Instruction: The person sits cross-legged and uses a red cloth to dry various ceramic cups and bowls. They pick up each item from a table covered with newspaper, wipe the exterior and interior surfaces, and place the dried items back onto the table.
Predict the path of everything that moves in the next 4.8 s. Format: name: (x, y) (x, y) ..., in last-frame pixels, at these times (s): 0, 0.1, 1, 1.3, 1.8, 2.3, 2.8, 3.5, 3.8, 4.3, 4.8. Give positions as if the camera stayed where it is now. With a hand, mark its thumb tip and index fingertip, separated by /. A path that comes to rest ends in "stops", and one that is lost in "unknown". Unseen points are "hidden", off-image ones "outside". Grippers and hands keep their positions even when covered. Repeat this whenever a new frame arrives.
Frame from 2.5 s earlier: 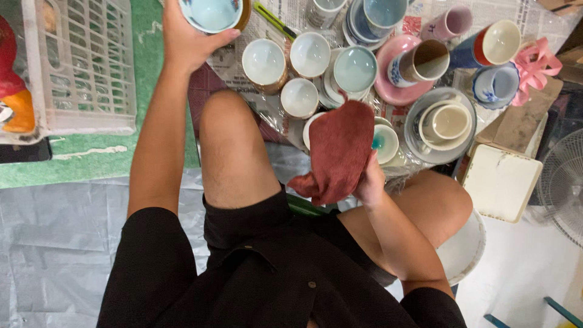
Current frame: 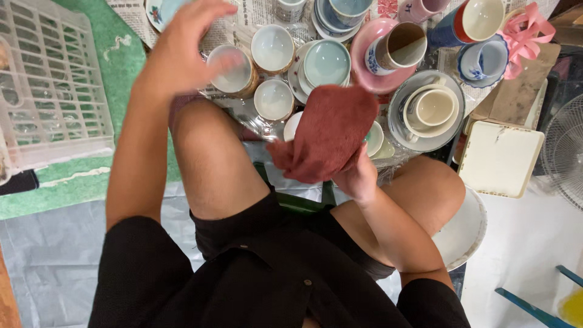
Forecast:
red cloth: (330, 132) (325, 133) (483, 181) (520, 292) outside (511, 249) (340, 120) (394, 132) (356, 169) (392, 137) (405, 143)
orange patterned teacup: (231, 70) (231, 70) (420, 142) (487, 230) (477, 221) (465, 211) (418, 182) (348, 140) (330, 148) (351, 144) (367, 158)
left hand: (233, 59)/(224, 16) (241, 104)/(220, 29) (404, 165)/(434, 122) (468, 241)/(525, 231) (442, 231)/(450, 235) (467, 233)/(485, 189) (334, 108)/(347, 105) (349, 144)/(367, 115) (338, 116)/(370, 113) (356, 160)/(361, 115) (359, 158)/(381, 127)
right hand: (365, 143)/(335, 123) (364, 141)/(332, 120) (544, 213)/(539, 177) outside/(567, 320) outside (559, 299)/(562, 263) (373, 156)/(375, 145) (359, 181)/(376, 155) (339, 191)/(357, 131) (346, 184)/(358, 152) (347, 196)/(363, 170)

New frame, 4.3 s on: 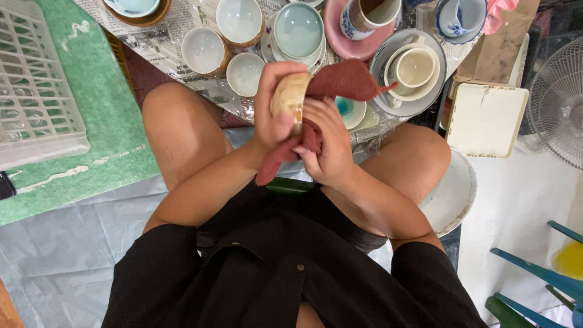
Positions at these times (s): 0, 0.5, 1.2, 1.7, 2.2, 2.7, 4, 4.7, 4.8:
red cloth: (332, 91) (349, 98) (399, 106) (323, 68) (339, 88) (340, 134) (312, 102) (309, 112) (314, 113)
orange patterned teacup: (290, 102) (309, 115) (294, 103) (304, 124) (269, 92) (307, 134) hidden (302, 152) (302, 146)
left hand: (287, 114)/(297, 70) (290, 112)/(321, 81) (245, 94)/(307, 67) (289, 155)/(306, 64) (265, 135)/(271, 45) (311, 171)/(326, 98) (291, 120)/(310, 120) (318, 145)/(326, 115) (316, 156)/(324, 117)
right hand: (293, 146)/(301, 111) (298, 160)/(309, 130) (406, 100)/(414, 86) (350, 117)/(342, 80) (390, 112)/(372, 86) (323, 172)/(318, 126) (288, 160)/(282, 149) (309, 171)/(314, 91) (314, 151)/(316, 92)

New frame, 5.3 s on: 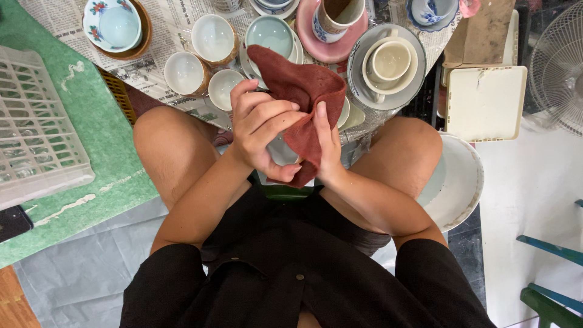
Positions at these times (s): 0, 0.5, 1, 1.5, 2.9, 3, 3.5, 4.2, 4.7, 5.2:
red cloth: (305, 98) (317, 121) (327, 115) (340, 98) (277, 148) (275, 146) (297, 140) (287, 125) (287, 121) (263, 112)
orange patterned teacup: (284, 149) (284, 139) (305, 119) (274, 117) (263, 117) (265, 113) (261, 120) (275, 138) (284, 150) (286, 148)
left hand: (300, 168)/(297, 111) (294, 164)/(296, 104) (315, 157)/(295, 76) (298, 140)/(258, 91) (249, 143)/(279, 121) (256, 143)/(283, 118) (289, 149)/(265, 82) (312, 157)/(319, 105) (307, 160)/(300, 107) (260, 103)/(285, 94)
right hand: (325, 107)/(301, 98) (325, 113)/(295, 108) (336, 81)/(296, 78) (349, 83)/(341, 65) (256, 166)/(265, 115) (259, 162)/(270, 114) (272, 142)/(266, 125) (295, 174)/(283, 121) (303, 159)/(303, 90) (272, 169)/(267, 122)

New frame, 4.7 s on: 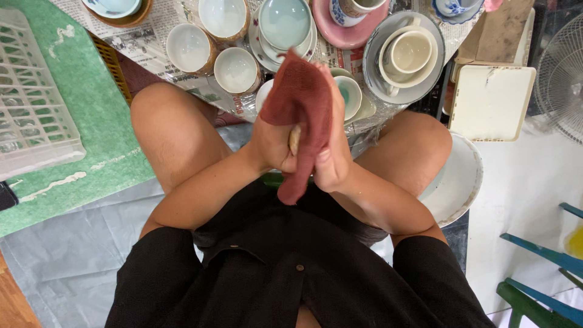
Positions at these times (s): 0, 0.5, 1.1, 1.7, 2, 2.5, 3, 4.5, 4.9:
red cloth: (303, 109) (273, 98) (303, 119) (308, 89) (320, 71) (314, 100) (340, 69) (287, 105) (340, 103)
orange patterned teacup: (294, 139) (297, 138) (299, 136) (310, 136) (311, 119) (287, 90) (320, 106) (274, 87) (316, 118)
left hand: (318, 152)/(316, 95) (270, 88)/(296, 80) (318, 147)/(318, 107) (316, 162)/(307, 115) (317, 139)/(317, 93) (316, 119)/(258, 68) (318, 133)/(312, 77) (296, 119)/(319, 92) (326, 146)/(318, 76)
right hand: (319, 151)/(322, 77) (279, 158)/(277, 109) (346, 128)/(327, 64) (317, 104)/(315, 87) (323, 90)/(340, 55) (287, 138)/(281, 119) (309, 111)/(314, 77) (287, 143)/(286, 120) (288, 116)/(346, 73)

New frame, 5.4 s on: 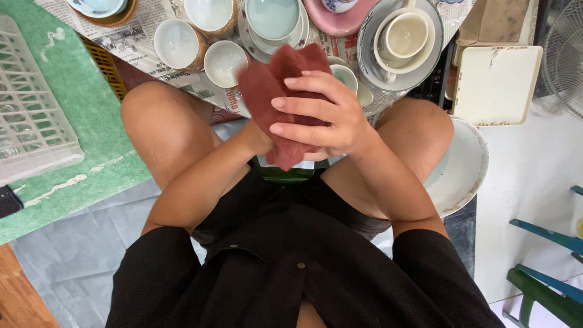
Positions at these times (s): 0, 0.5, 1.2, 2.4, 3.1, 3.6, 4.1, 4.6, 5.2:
red cloth: (278, 100) (303, 101) (323, 61) (308, 105) (315, 123) (310, 123) (297, 118) (297, 115) (296, 113)
orange patterned teacup: (303, 112) (298, 113) (289, 90) (225, 81) outside outside outside stops
orange patterned teacup: (210, 12) (210, 12) (210, 12) (210, 12) (210, 12) (210, 12) (210, 12) (210, 12) outside
left hand: (301, 120)/(312, 68) (284, 99)/(317, 109) (312, 120)/(288, 56) (233, 130)/(214, 35) unknown
right hand: (286, 147)/(277, 122) (291, 118)/(293, 89) (329, 70)/(322, 73) (316, 84)/(308, 82) (286, 134)/(279, 128) (279, 137)/(273, 130) (267, 130)/(260, 121) (267, 126)/(260, 114) (268, 120)/(260, 104)

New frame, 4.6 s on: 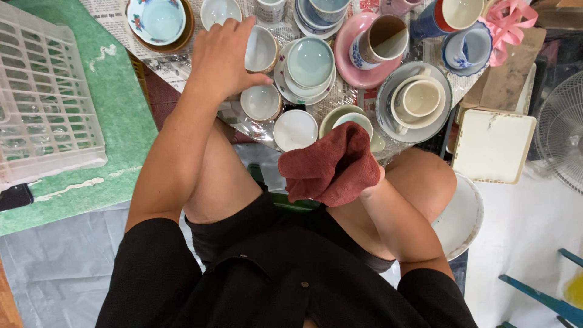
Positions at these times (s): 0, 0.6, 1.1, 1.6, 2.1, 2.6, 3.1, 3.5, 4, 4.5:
red cloth: (332, 166) (331, 163) (372, 194) (407, 295) (336, 275) (428, 281) (404, 173) (336, 133) (342, 155) (355, 171)
orange patterned teacup: (260, 49) (258, 45) (289, 53) (471, 223) (439, 216) (450, 233) (391, 177) (322, 110) (334, 144) (341, 166)
left hand: (268, 85)/(250, 18) (263, 73)/(251, 22) (308, 98)/(292, 35) (465, 247)/(513, 223) (437, 224)/(441, 228) (440, 250)/(485, 234) (367, 144)/(402, 127) (318, 142)/(334, 109) (329, 130)/(366, 138) (342, 200)/(356, 130)
right hand: (304, 172)/(299, 160) (306, 166)/(300, 151) (350, 196)/(351, 177) (435, 281)/(443, 276) (337, 267)/(342, 260) (411, 269)/(418, 264) (391, 206)/(422, 170) (331, 170)/(333, 147) (323, 191)/(344, 169) (326, 194)/(335, 184)

